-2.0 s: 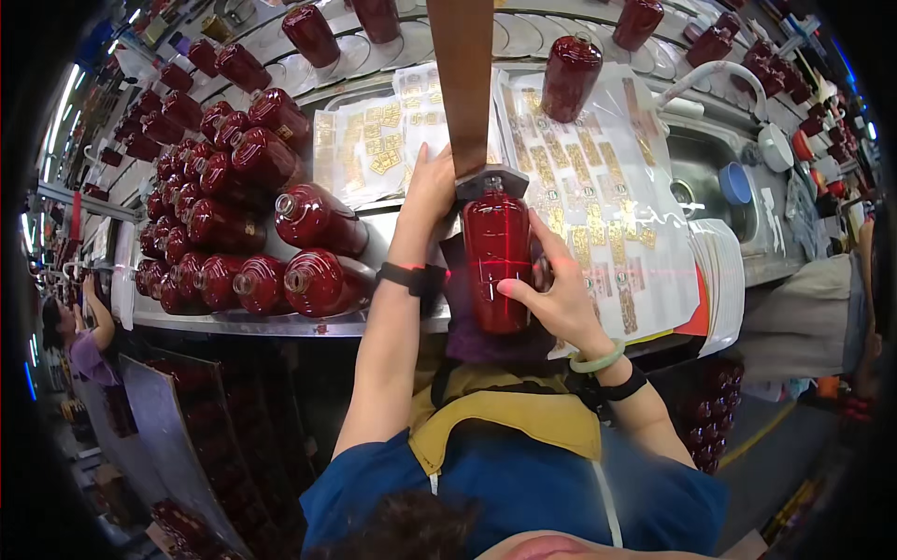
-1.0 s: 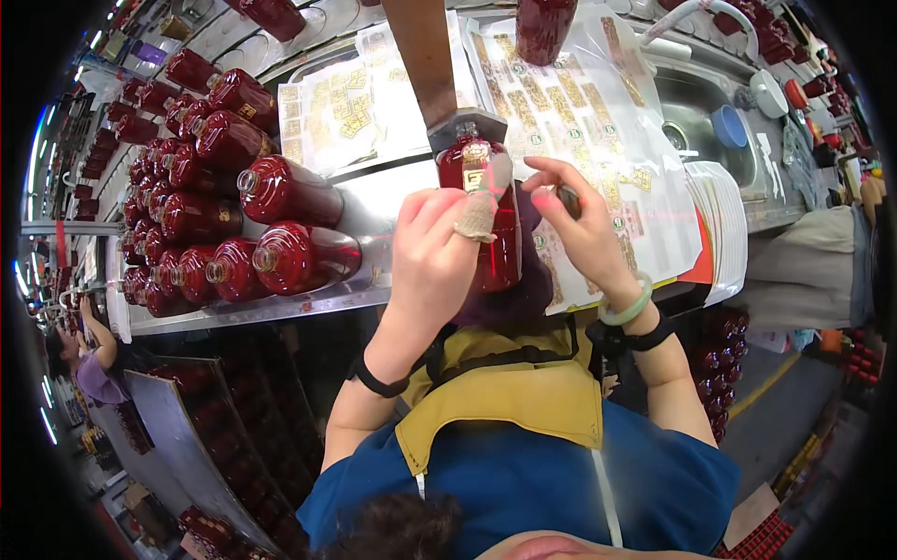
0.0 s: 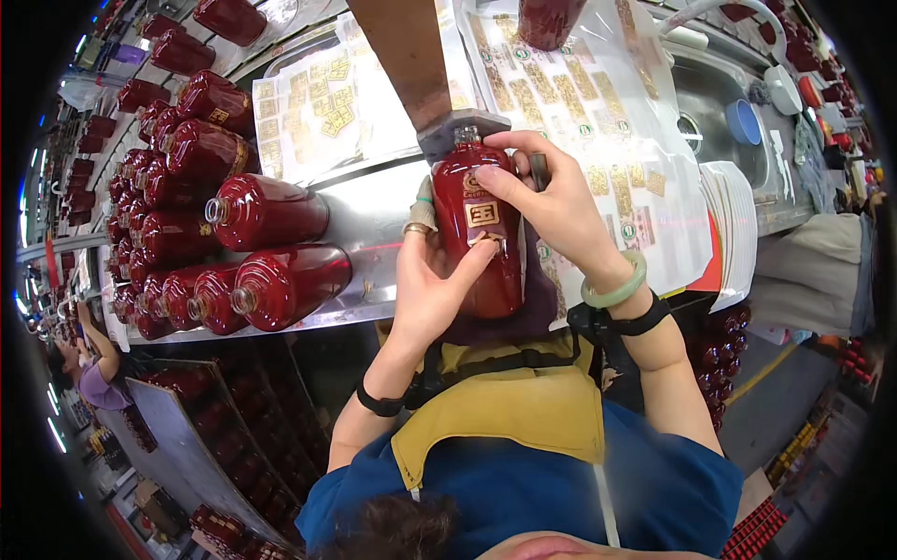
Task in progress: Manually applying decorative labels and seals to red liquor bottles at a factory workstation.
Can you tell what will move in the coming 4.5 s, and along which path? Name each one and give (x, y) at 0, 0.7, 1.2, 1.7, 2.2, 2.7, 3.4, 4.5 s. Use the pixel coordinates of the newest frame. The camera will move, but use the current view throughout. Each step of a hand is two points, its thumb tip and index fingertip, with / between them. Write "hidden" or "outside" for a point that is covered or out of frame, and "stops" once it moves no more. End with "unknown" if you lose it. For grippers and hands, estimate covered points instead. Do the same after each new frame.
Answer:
dark green scraper card: (538, 169) (546, 172) (546, 206) (546, 207) (546, 165) (452, 183) (551, 219) hidden
left hand: (490, 244)/(448, 184) (482, 237)/(438, 179) (471, 212)/(444, 174) (472, 214)/(438, 172) (486, 215)/(436, 168) (494, 221)/(441, 171) (475, 234)/(438, 179) (387, 223)/(409, 187)
right hand: (478, 177)/(487, 151) (490, 173)/(498, 139) (491, 211)/(506, 157) (492, 213)/(505, 158) (539, 159)/(542, 113) (482, 184)/(451, 166) (495, 240)/(515, 162) (501, 307)/(479, 301)

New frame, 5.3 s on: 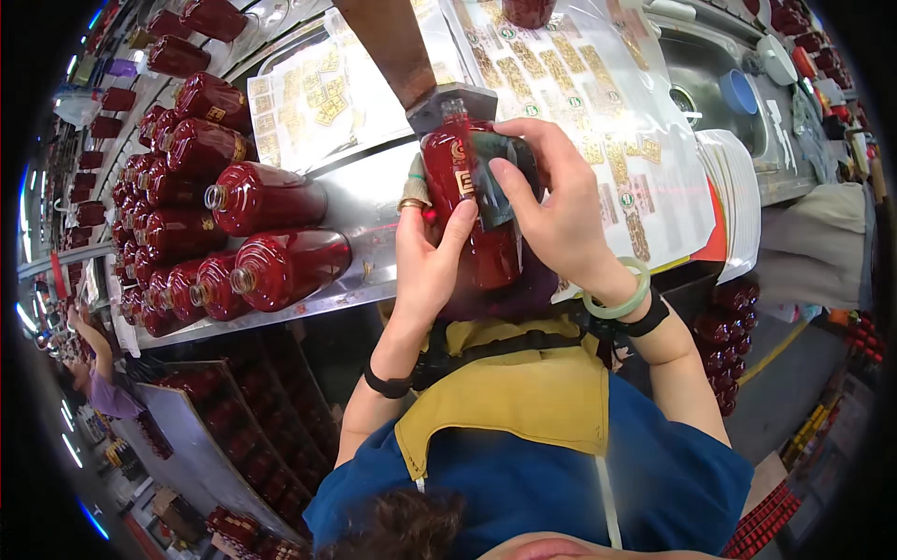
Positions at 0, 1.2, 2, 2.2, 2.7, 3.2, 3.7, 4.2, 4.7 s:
dark green scraper card: (500, 174) hidden (535, 178) (535, 179) (526, 135) (424, 120) (645, 128) hidden hidden
left hand: (465, 198)/(445, 163) (469, 173)/(430, 136) (487, 154)/(446, 129) (480, 144)/(445, 127) (440, 121)/(461, 122) (345, 176)/(399, 148) (480, 298)/(475, 208) (398, 281)/(397, 178) (373, 262)/(390, 181)
right hand: (505, 162)/(511, 131) (492, 181)/(508, 141) (482, 192)/(495, 136) (481, 193)/(495, 136) (527, 125)/(515, 82) (465, 132)/(448, 121) (610, 134)/(624, 102) (634, 95)/(654, 86) (677, 102)/(683, 99)

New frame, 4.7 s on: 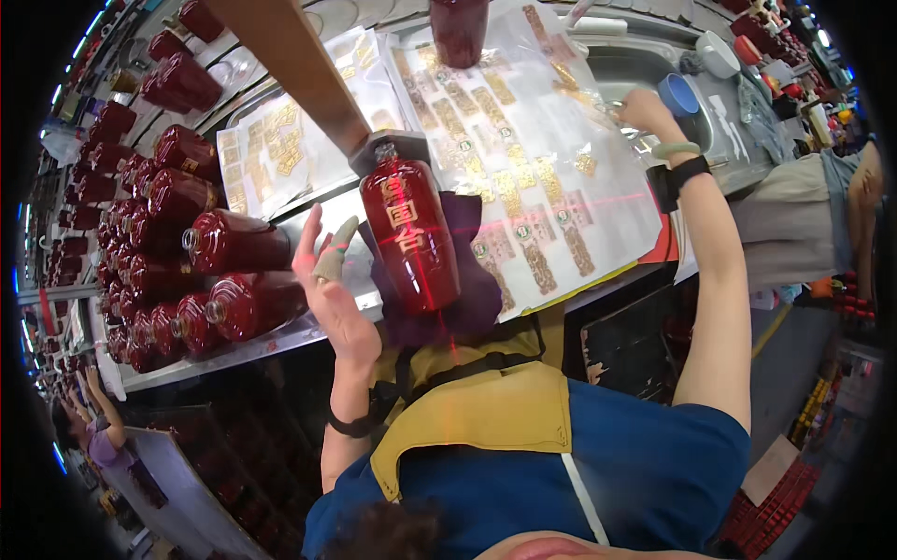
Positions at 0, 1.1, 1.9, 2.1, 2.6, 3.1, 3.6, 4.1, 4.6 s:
dark green scraper card: hidden (500, 237) (495, 238) (496, 237) (496, 238) (495, 238) (496, 238) (513, 210) (494, 236)
left hand: (321, 287)/(339, 219) (392, 266)/(382, 241) unknown
right hand: (617, 114)/(623, 110) (461, 249)/(473, 244) (457, 246)/(466, 248) (457, 245)/(467, 249) (457, 245)/(465, 248) (457, 246)/(465, 249) (456, 246)/(466, 249) (488, 213)/(499, 193) (495, 224)/(481, 208)

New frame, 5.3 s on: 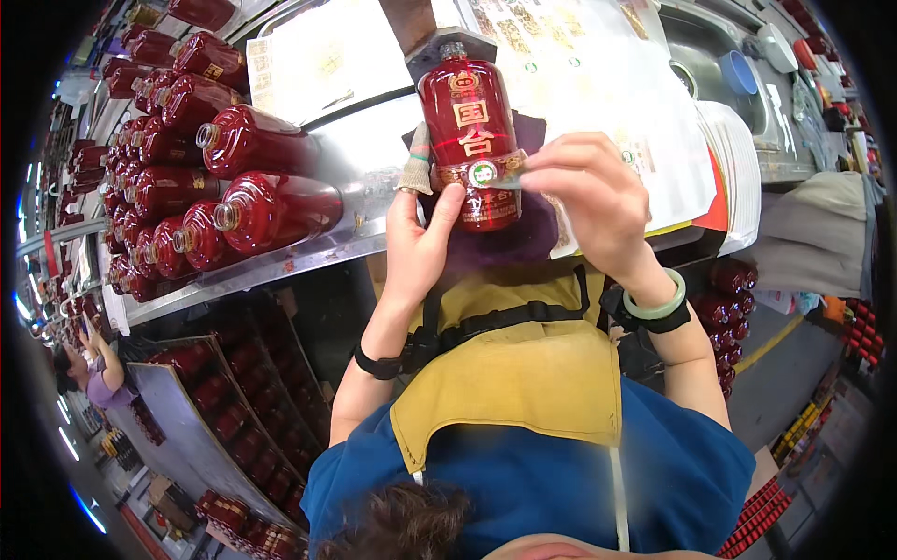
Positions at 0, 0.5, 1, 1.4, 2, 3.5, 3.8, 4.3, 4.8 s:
gold Chinese character decal: (469, 113) (470, 114) (469, 113) (469, 113) (470, 113) (451, 112) (437, 119) hidden hidden
gold band decal with green seal: (482, 175) (483, 175) (481, 174) (481, 174) (483, 175) (469, 175) (462, 178) (470, 183) (480, 183)
dark green scraper card: (506, 182) (531, 178) (550, 176) (549, 178) (543, 170) (533, 200) (559, 172) (542, 166) (542, 167)
left hand: (453, 186)/(425, 135) (457, 180)/(427, 129) (466, 191)/(430, 134) (466, 192)/(432, 137) (463, 195)/(430, 139) (486, 226)/(430, 164) (486, 213)/(444, 153) (481, 201)/(440, 146) (465, 176)/(452, 148)
right hand: (550, 186)/(534, 171) (524, 275)/(509, 260) (500, 198)/(526, 165) (499, 200)/(525, 168) (534, 173)/(537, 136) (486, 231)/(519, 120) (503, 191)/(516, 128) (491, 174)/(507, 123) (494, 174)/(508, 123)

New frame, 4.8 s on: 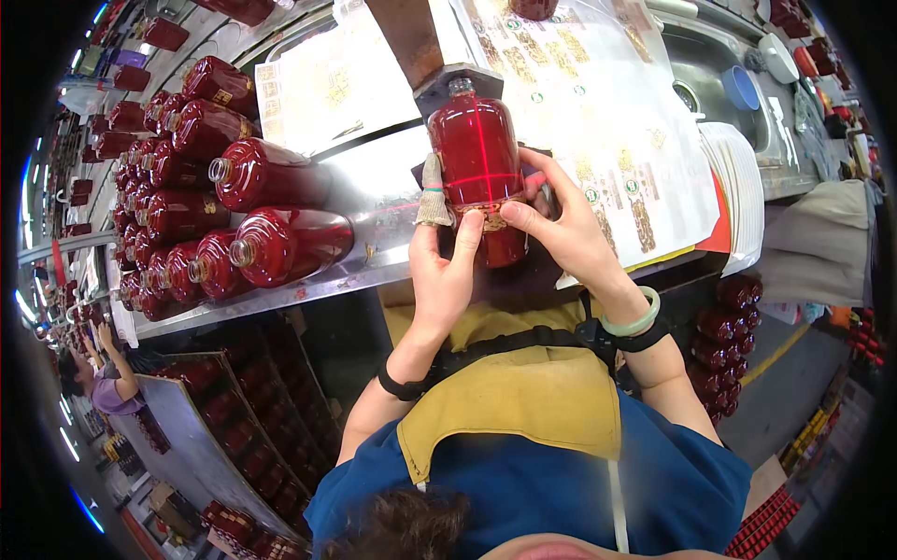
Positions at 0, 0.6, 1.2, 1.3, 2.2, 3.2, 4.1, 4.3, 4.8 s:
red glass liquor bottle: (478, 176) (476, 179) (470, 175) (477, 172) (486, 146) (483, 173) (475, 173) (485, 170) (479, 176)
gold band decal with green seal: (488, 217) (493, 216) (479, 214) (486, 216) (496, 175) (492, 192) (480, 203) (475, 201) (486, 210)
dark green scraper card: (548, 200) hidden hidden hidden (572, 142) (568, 165) (536, 190) (562, 195) (551, 208)
left hand: (474, 212)/(461, 182) (503, 255)/(472, 208) (492, 250)/(455, 205) (497, 252)/(461, 208) (544, 232)/(512, 183) (509, 222)/(464, 180) (511, 236)/(467, 167) (489, 241)/(428, 171) (501, 255)/(432, 175)
right hand: (501, 210)/(514, 156) (502, 213)/(509, 161) (501, 210)/(513, 154) (506, 208)/(515, 155) (586, 128)/(577, 102) (573, 153)/(568, 136) (544, 181)/(542, 165) (562, 179)/(560, 160) (558, 185)/(555, 170)

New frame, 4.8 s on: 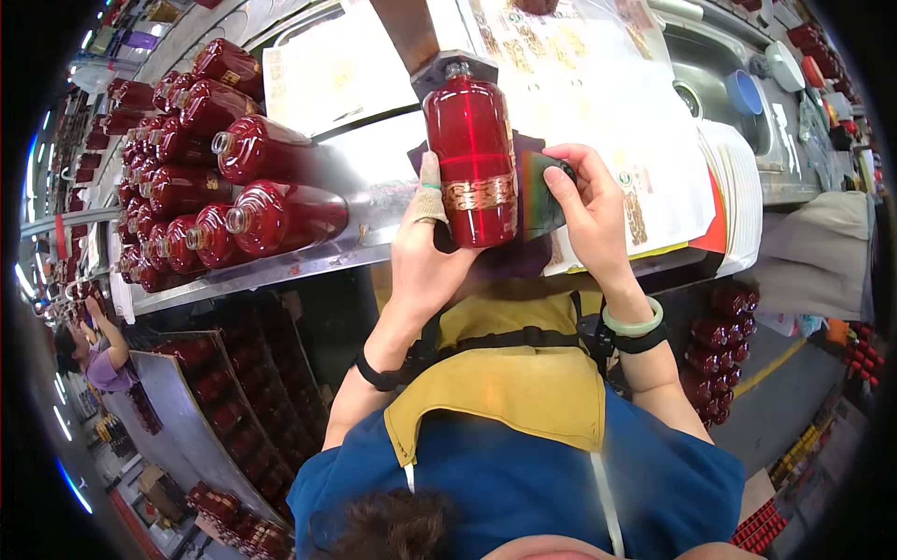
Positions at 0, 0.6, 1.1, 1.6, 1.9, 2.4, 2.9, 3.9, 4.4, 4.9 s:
gold band decal with green seal: (478, 193) (493, 196) (483, 198) (507, 194) (498, 193) (489, 193) (480, 193) (484, 192) stops
dark green scraper card: (542, 193) (542, 199) (522, 200) (569, 137) (457, 243) (460, 179) (495, 142) (509, 140) (561, 181) (520, 222)
left hand: (491, 238)/(427, 157) (491, 224)/(426, 147) (474, 193)/(428, 143) (506, 243)/(481, 170) (502, 230)/(433, 164) (498, 234)/(423, 168) (497, 242)/(416, 165) (481, 240)/(430, 163) (474, 216)/(435, 154) (463, 212)/(449, 168)
right hand: (550, 171)/(547, 157) (544, 179)/(546, 165) (521, 180)/(526, 166) (569, 126)/(564, 97) (498, 228)/(485, 217) (500, 204)/(479, 192) (513, 172)/(497, 159) (503, 191)/(492, 184) (571, 168)/(570, 147) (544, 234)/(528, 232)

